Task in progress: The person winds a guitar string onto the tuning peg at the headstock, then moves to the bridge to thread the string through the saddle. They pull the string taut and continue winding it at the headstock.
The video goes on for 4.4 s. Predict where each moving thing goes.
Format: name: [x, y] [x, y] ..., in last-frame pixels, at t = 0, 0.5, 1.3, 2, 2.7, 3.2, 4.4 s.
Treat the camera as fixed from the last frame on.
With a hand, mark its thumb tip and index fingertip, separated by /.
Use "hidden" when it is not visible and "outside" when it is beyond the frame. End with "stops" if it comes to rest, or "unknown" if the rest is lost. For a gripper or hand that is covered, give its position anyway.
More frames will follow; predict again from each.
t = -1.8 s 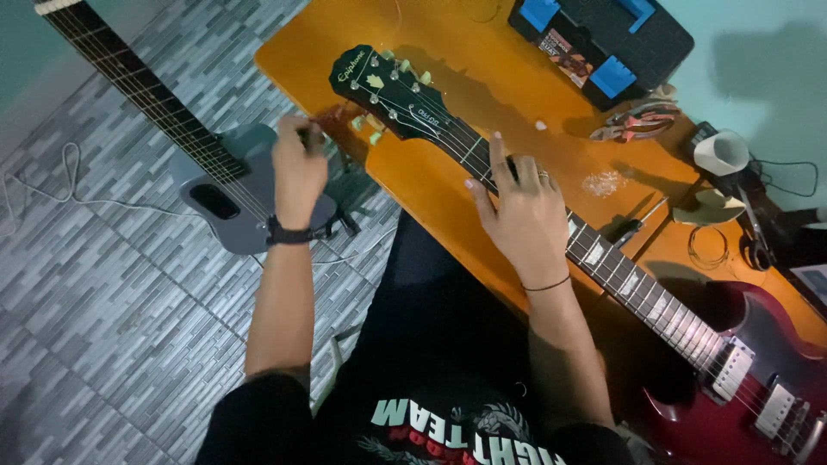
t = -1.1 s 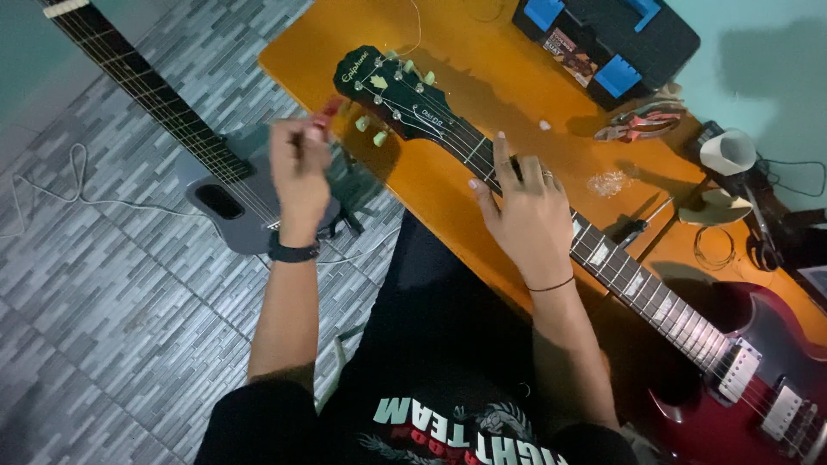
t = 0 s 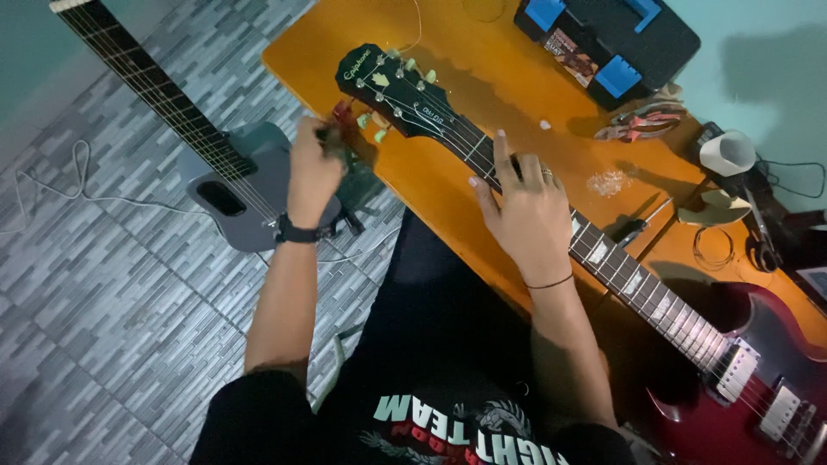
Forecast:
red string winder: [341, 118] [327, 111] [329, 109] [343, 114] [329, 104] [337, 110] [326, 107]
left hand: [334, 136]/[339, 144] [311, 118]/[318, 127] [312, 113]/[317, 120] [349, 133]/[347, 135] [310, 100]/[309, 104] [325, 117]/[328, 118] [305, 104]/[305, 109]

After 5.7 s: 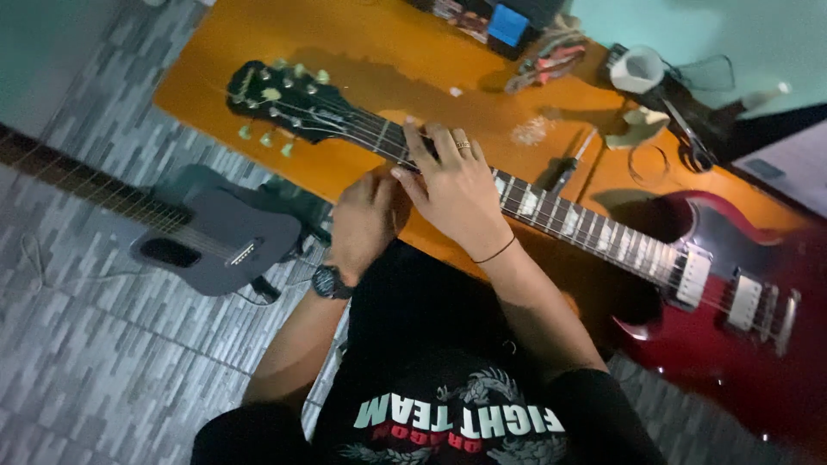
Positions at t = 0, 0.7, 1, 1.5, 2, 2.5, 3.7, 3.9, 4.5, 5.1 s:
metal guitar string: hidden hidden hidden hidden hidden hidden [511, 115] [603, 154] [716, 172] [742, 197]
left hand: [390, 200]/[393, 177] [445, 190]/[443, 190] [440, 192]/[425, 178] [277, 117]/[277, 108] [265, 133]/[270, 108] [264, 133]/[270, 120] [458, 198]/[448, 162] [485, 173]/[482, 151] [634, 142]/[642, 146] [783, 327]/[771, 328]
right hand: [397, 173]/[406, 127] [515, 217]/[516, 207] [499, 209]/[503, 206] [455, 193]/[467, 185] [334, 145]/[335, 134] [306, 123]/[315, 115] [360, 171]/[351, 174] [413, 221]/[404, 205] [804, 367]/[813, 360] [810, 369]/[812, 345]

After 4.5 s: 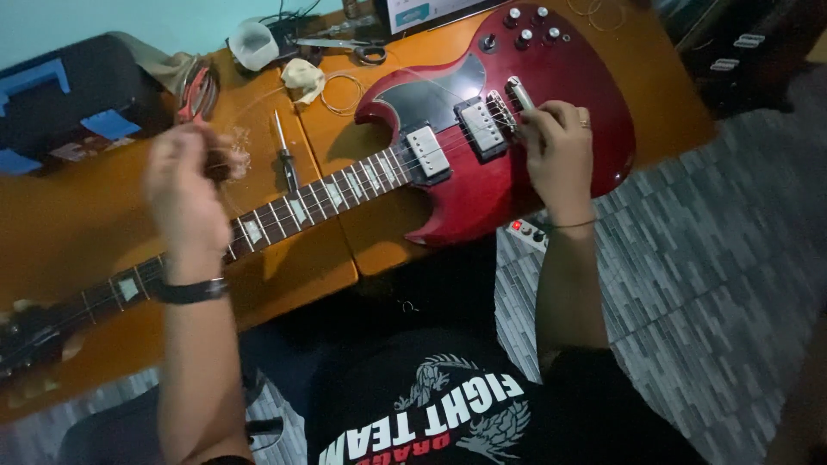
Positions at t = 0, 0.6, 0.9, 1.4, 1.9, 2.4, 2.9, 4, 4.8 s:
metal guitar string: [291, 88] [363, 66] [387, 87] [565, 98] [416, 75] [587, 95] [541, 109] [543, 106] [530, 109]
left hand: [201, 138]/[217, 131] [494, 112]/[491, 119] [513, 115]/[508, 115] [511, 109]/[509, 103] [517, 108]/[510, 103] [505, 104]/[499, 110] [506, 103]/[498, 110] [514, 119]/[516, 110] [503, 115]/[517, 109]
right hand: [527, 125]/[527, 115] [538, 120]/[522, 103] [541, 115]/[527, 101] [623, 92]/[622, 79] [529, 104]/[528, 103] [661, 91]/[661, 76] [574, 101]/[561, 106] [567, 105]/[561, 106] [542, 106]/[531, 112]

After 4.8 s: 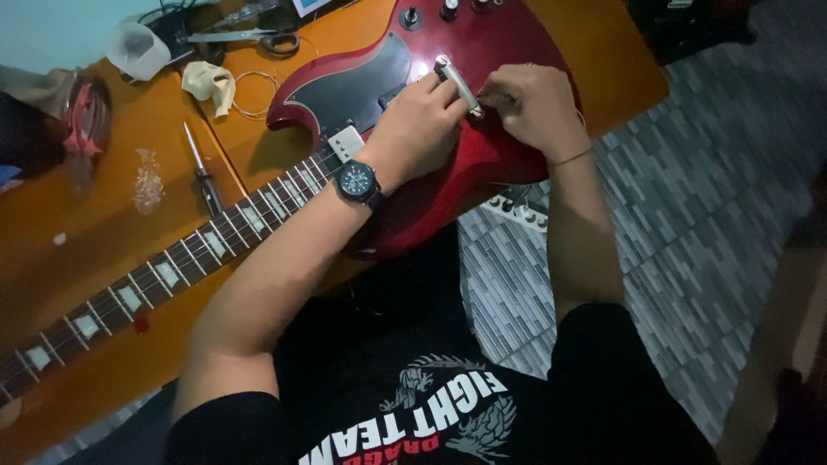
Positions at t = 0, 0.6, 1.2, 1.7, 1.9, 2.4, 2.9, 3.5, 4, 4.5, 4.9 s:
metal guitar string: [483, 99] [480, 96] [484, 92] [488, 95] [485, 94] [516, 76] [521, 131] [465, 189] [429, 172] [346, 223] [235, 306]
left hand: [451, 111]/[467, 103] [450, 106]/[452, 96] [475, 105]/[472, 104] [484, 138]/[463, 120] [478, 155]/[457, 136] [468, 155]/[450, 130] [473, 169]/[487, 144] [245, 344]/[256, 340] [329, 259]/[325, 253] [258, 288]/[274, 295] [226, 328]/[249, 330]
right hand: [496, 96]/[484, 104] [484, 100]/[479, 100] [479, 93]/[480, 96] [482, 90]/[478, 96] [481, 88]/[480, 94] [520, 65]/[524, 67] [536, 90]/[519, 95] outside/[728, 5] [496, 152]/[522, 112] [388, 208]/[378, 207] [272, 315]/[271, 310]

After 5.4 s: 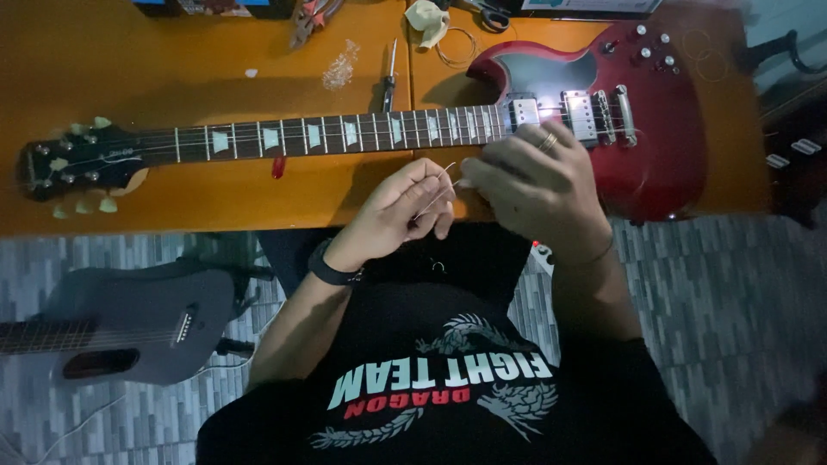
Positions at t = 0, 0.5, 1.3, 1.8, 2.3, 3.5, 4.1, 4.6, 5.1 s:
metal guitar string: [446, 185] [429, 186] [358, 176] [402, 178] [424, 193] [380, 182] [369, 177] [394, 206] [385, 205]
left hand: [428, 177]/[447, 190] [380, 186]/[393, 200] [350, 195]/[378, 194] [400, 214]/[413, 215] [392, 208]/[409, 217] [341, 174]/[356, 183] [347, 189]/[362, 193] [385, 204]/[398, 212] [374, 197]/[381, 204]
right hand: [468, 168]/[466, 176] [479, 134]/[471, 128] [414, 218]/[394, 208] [411, 237]/[418, 234] [484, 157]/[481, 156] [403, 225]/[408, 214] [397, 218]/[398, 209] [395, 226]/[398, 225] [410, 171]/[399, 179]

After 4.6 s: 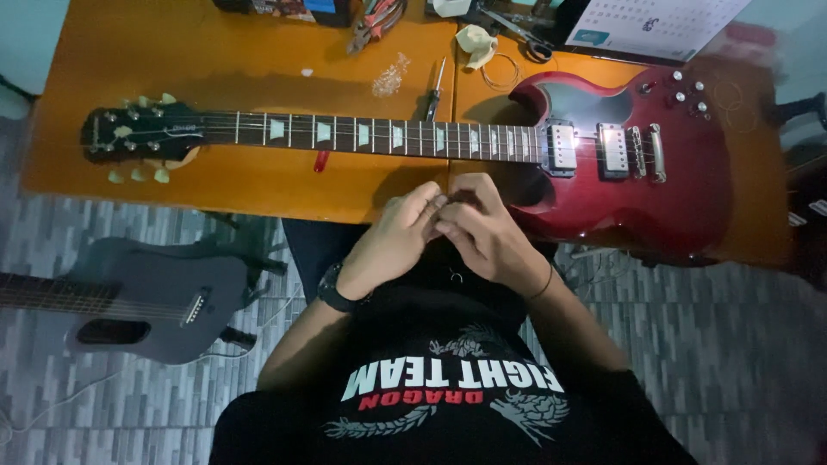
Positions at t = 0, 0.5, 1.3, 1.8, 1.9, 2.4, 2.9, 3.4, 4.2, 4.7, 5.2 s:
metal guitar string: [441, 207] [430, 205] [440, 198] [437, 197] [436, 196] [414, 195] [437, 206] [432, 204] [418, 197] [441, 201] [422, 226]
left hand: [432, 203]/[442, 213] [421, 196]/[426, 204] [414, 208]/[412, 222] [440, 227]/[426, 219] [434, 211]/[414, 212] [415, 189]/[421, 175] [415, 208]/[415, 212] [411, 227]/[414, 234] [406, 188]/[401, 199] [431, 235]/[435, 225] [439, 269]/[429, 257]
right hand: [440, 225]/[443, 225] [459, 176]/[446, 182] [471, 168]/[460, 177] [466, 181]/[458, 185] [464, 185]/[459, 188] [448, 192]/[445, 199] [464, 181]/[462, 184] [462, 184]/[459, 189] [448, 193]/[446, 196] [475, 171]/[471, 176] [443, 186]/[443, 197]

